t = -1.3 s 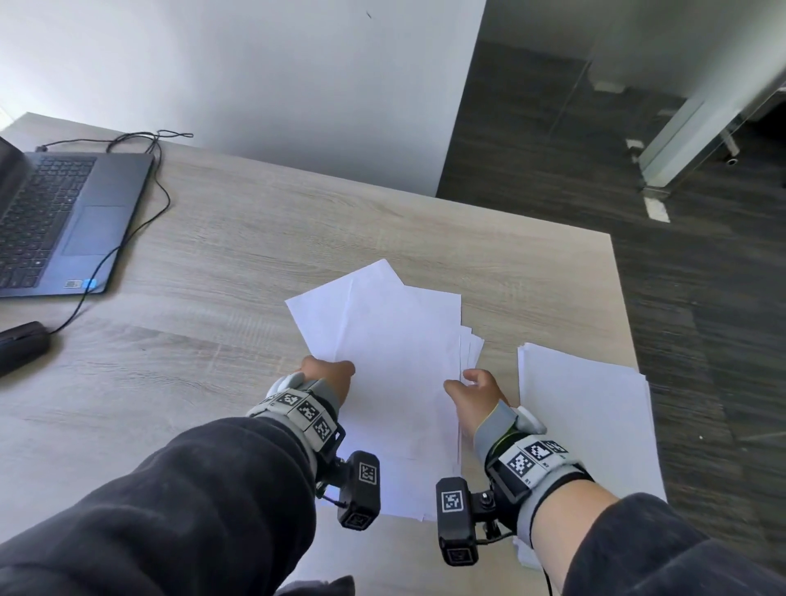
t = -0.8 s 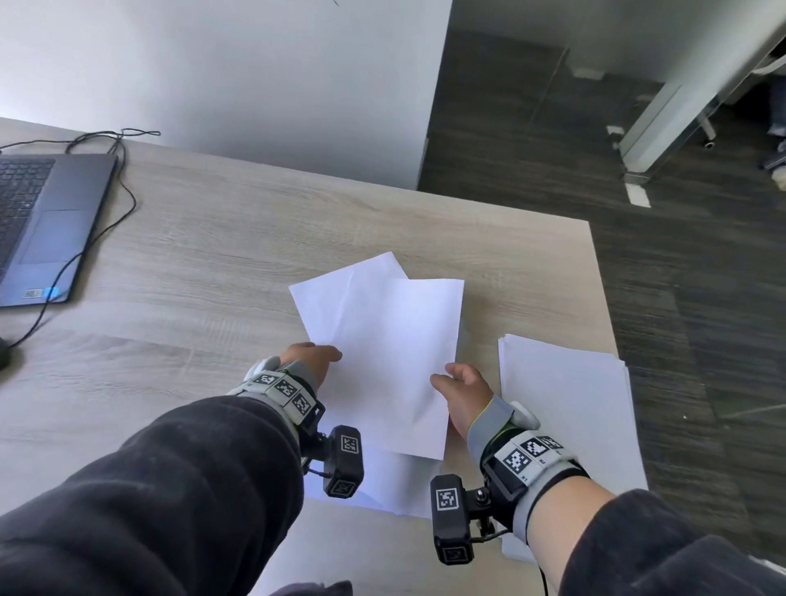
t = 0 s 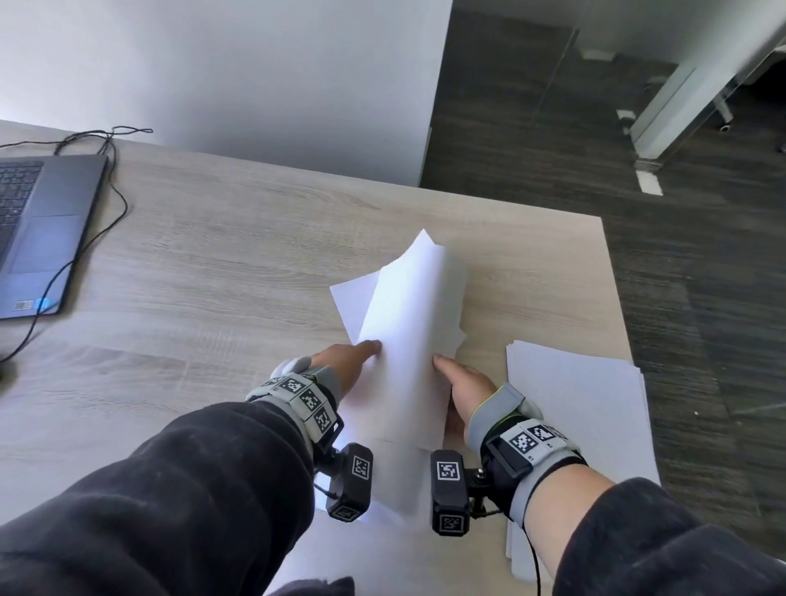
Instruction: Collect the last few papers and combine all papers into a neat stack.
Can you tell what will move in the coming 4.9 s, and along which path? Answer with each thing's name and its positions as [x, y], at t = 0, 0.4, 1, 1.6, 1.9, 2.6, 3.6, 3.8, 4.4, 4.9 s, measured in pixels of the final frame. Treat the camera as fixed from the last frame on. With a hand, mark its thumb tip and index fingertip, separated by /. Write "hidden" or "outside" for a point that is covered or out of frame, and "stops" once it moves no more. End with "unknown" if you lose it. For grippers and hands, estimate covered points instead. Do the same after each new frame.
bunch of loose white paper sheets: [405, 362] [394, 349] [396, 380] [389, 407] [382, 413] [393, 394] [439, 350] [484, 406] [577, 472] [618, 480]
stack of white paper: [581, 420] [581, 420] [581, 420] [581, 420] [581, 420] [581, 420] [581, 420] [581, 420] [581, 420] [574, 471]
left hand: [381, 337]/[363, 354] [378, 323]/[394, 369] [377, 350]/[378, 365] [312, 365]/[316, 364] [281, 375]/[289, 371] [345, 380]/[334, 379] [375, 352]/[377, 336] [420, 387]/[430, 364] [523, 440]/[516, 418] [579, 453]/[576, 445]
right hand: [430, 357]/[426, 368] [401, 349]/[395, 371] [429, 375]/[447, 355] [444, 406]/[472, 379] [455, 410]/[475, 382] [443, 391]/[438, 375] [485, 392]/[479, 371] [543, 420]/[535, 397] [660, 477]/[664, 461] [665, 495]/[660, 486]

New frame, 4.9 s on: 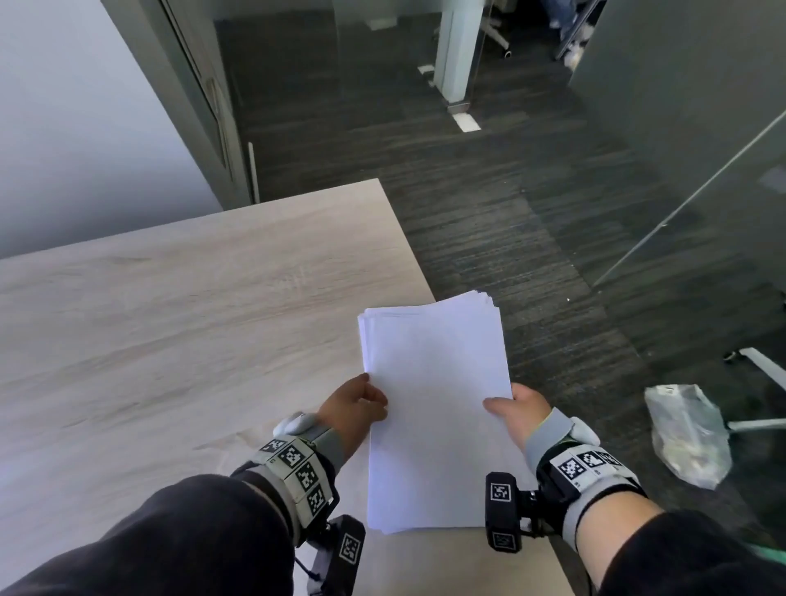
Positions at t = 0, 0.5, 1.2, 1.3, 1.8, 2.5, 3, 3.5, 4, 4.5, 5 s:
bunch of loose white paper sheets: [436, 415] [362, 385] [42, 432] [40, 464] outside outside [86, 424] [151, 436] [184, 461] [192, 457] [181, 468]
stack of white paper: [436, 415] [372, 379] [138, 394] [140, 421] [88, 437] [73, 447] [136, 406] [176, 428] [197, 458] [198, 455] [181, 468]
left hand: [383, 413]/[381, 406] [322, 375]/[316, 363] outside outside outside outside [66, 464]/[42, 451] [97, 466]/[95, 446] [128, 491]/[104, 473] [136, 494]/[115, 469] [124, 485]/[97, 468]
right hand: [485, 404]/[483, 397] [429, 382]/[417, 364] [140, 413]/[152, 411] [125, 420]/[124, 409] [77, 352]/[65, 379] [27, 410]/[96, 399] [154, 424]/[142, 400] [202, 426]/[206, 413] [245, 418]/[260, 418] [240, 423]/[264, 400] [246, 425]/[241, 421]

